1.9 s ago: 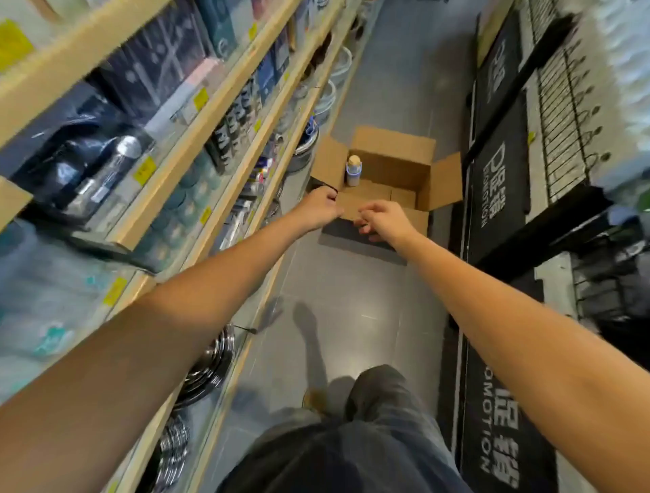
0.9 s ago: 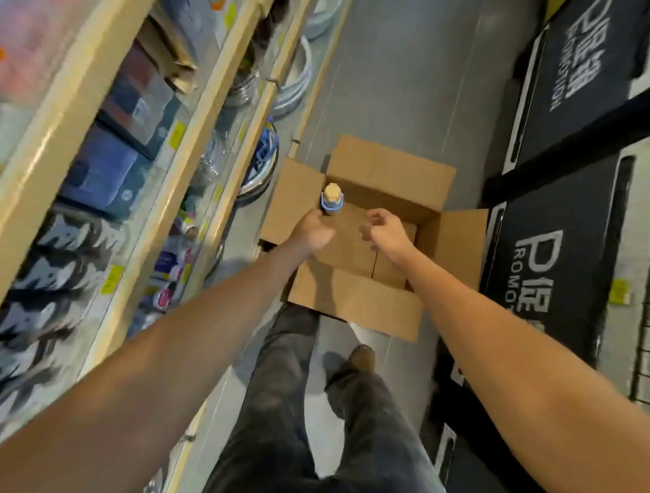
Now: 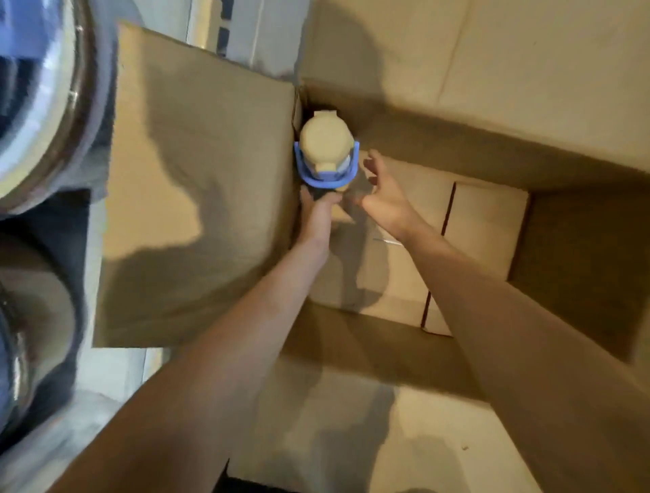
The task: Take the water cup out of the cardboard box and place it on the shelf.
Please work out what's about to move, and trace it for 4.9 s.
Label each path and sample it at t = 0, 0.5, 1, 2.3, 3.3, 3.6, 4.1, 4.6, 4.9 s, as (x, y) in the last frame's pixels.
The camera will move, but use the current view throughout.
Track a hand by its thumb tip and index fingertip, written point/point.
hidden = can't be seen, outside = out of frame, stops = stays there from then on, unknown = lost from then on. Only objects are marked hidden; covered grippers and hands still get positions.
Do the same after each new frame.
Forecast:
white bottle with tan lid and blue handle: (327, 155) (343, 159) (428, 266) hidden hidden hidden hidden hidden hidden
left hand: (345, 196)/(319, 186) (341, 216)/(326, 193) (396, 370)/(375, 306) unknown
right hand: (339, 198)/(368, 156) (340, 212)/(352, 167) (399, 346)/(403, 266) unknown

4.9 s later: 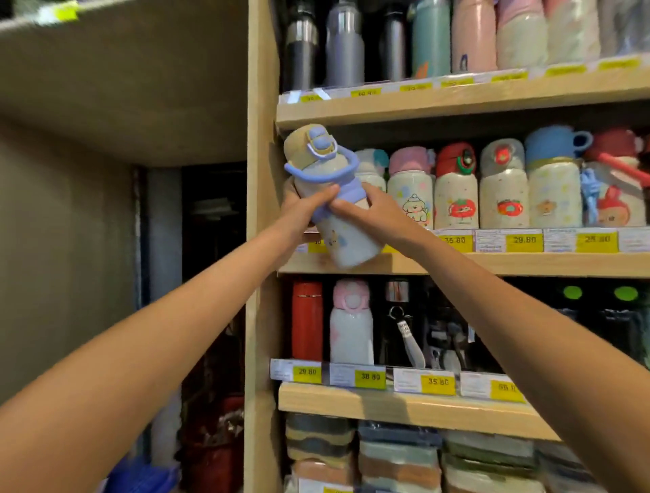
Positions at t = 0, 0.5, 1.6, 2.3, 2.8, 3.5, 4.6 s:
white bottle with tan lid and blue handle: (331, 195) (303, 171) (321, 194) stops
green-striped bottle with teal button: (372, 173) (356, 191) (355, 197) (353, 197) (349, 196) (352, 196) (358, 193)
left hand: (345, 189)/(322, 178) (322, 179)/(279, 152) (332, 211)/(294, 188) (323, 213)/(297, 191) (320, 213)/(292, 192) (322, 213)/(295, 194) (418, 170)/(405, 151)
right hand: (328, 204)/(335, 198) (354, 187)/(361, 164) (349, 214)/(373, 179) (350, 211)/(375, 181) (346, 217)/(372, 178) (348, 214)/(369, 193) (460, 160)/(470, 137)

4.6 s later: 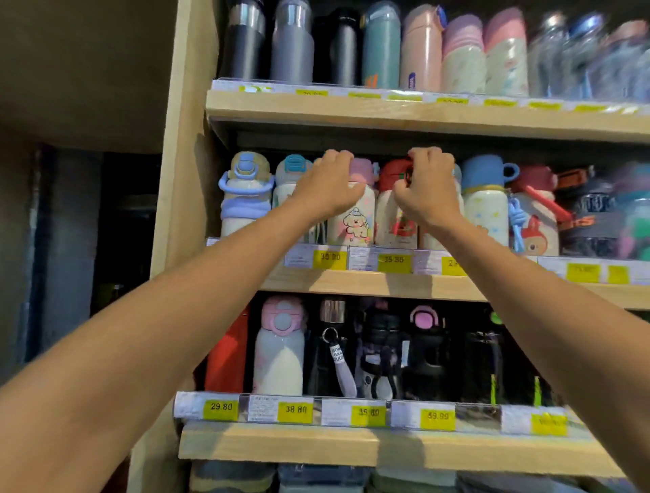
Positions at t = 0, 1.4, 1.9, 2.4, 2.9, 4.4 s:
cream bottle with blue lid and cord: (486, 203) (486, 203) (486, 203) (484, 212) (480, 209) (471, 208)
left hand: (360, 182)/(349, 162) (354, 179)/(345, 171) (354, 174)/(350, 152) (427, 175)/(422, 147) (451, 186)/(433, 163) (459, 186)/(432, 159)
right hand: (402, 177)/(413, 155) (389, 183)/(404, 153) (388, 184)/(404, 153) (463, 162)/(468, 146) (481, 179)/(497, 150) (470, 195)/(494, 172)

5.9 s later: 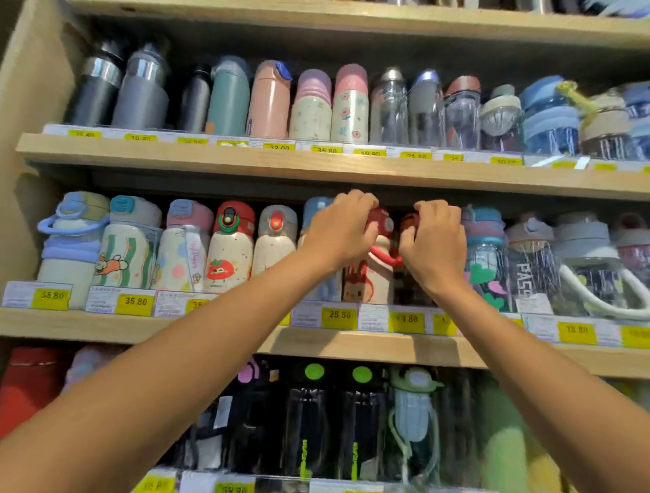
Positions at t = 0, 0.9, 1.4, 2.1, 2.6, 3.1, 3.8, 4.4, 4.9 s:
black SPORTS bottle with orange latch: (414, 259) (429, 258) (429, 258) (426, 257) (425, 257) (427, 258) (430, 246) stops
left hand: (375, 221)/(374, 200) (391, 238)/(380, 208) (396, 244)/(381, 211) (391, 241)/(375, 200) (392, 241)/(379, 200) (400, 210)/(398, 187) (512, 228)/(484, 201) (507, 229)/(476, 202) (508, 233)/(482, 211)
right hand: (412, 229)/(420, 211) (419, 233)/(433, 223) (408, 238)/(425, 202) (414, 236)/(419, 202) (418, 236)/(419, 207) (447, 224)/(445, 206) (521, 233)/(528, 208) (520, 238)/(523, 208) (522, 238)/(528, 206)

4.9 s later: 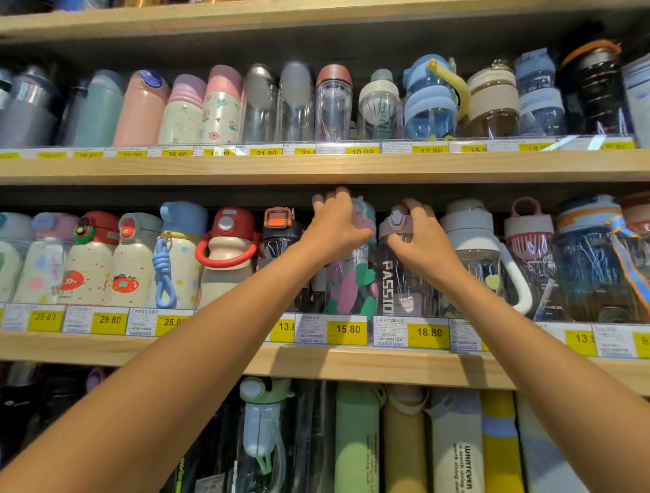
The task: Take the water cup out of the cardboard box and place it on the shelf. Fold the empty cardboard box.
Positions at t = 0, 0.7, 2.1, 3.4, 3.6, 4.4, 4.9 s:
left hand: (368, 230)/(346, 207) (367, 230)/(345, 212) outside unknown
right hand: (390, 233)/(402, 198) (390, 233)/(404, 199) outside unknown

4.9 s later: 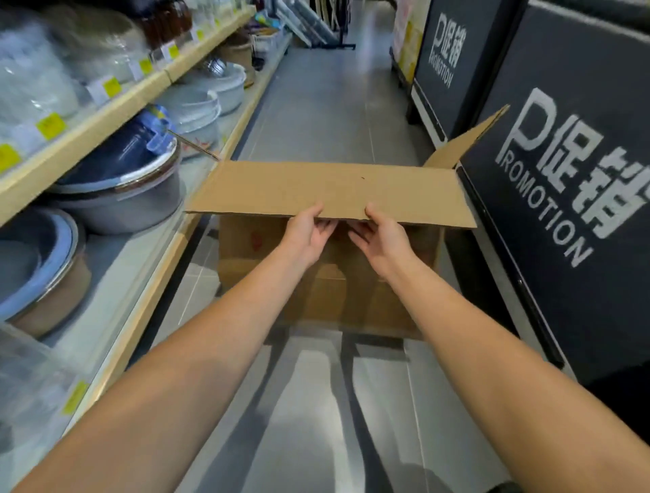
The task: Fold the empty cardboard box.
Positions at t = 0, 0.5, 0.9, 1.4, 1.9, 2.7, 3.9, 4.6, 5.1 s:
brown cardboard box: (335, 234) (338, 256) (345, 231) (342, 231) (313, 231) (317, 232) (319, 232) (341, 236) (340, 236)
left hand: (323, 204)/(324, 200) (331, 184)/(337, 201) (355, 242)/(340, 213) (357, 242)/(339, 208) (290, 263)/(240, 270) (247, 233)/(242, 239) (287, 281)/(279, 285) (324, 261)/(315, 253) (334, 260)/(329, 253)
right hand: (366, 208)/(363, 202) (383, 198)/(376, 205) (378, 229)/(386, 218) (402, 238)/(433, 230) (355, 237)/(378, 227) (326, 273)/(334, 235) (322, 223)/(339, 232) (386, 209)/(401, 225) (391, 259)/(412, 279)

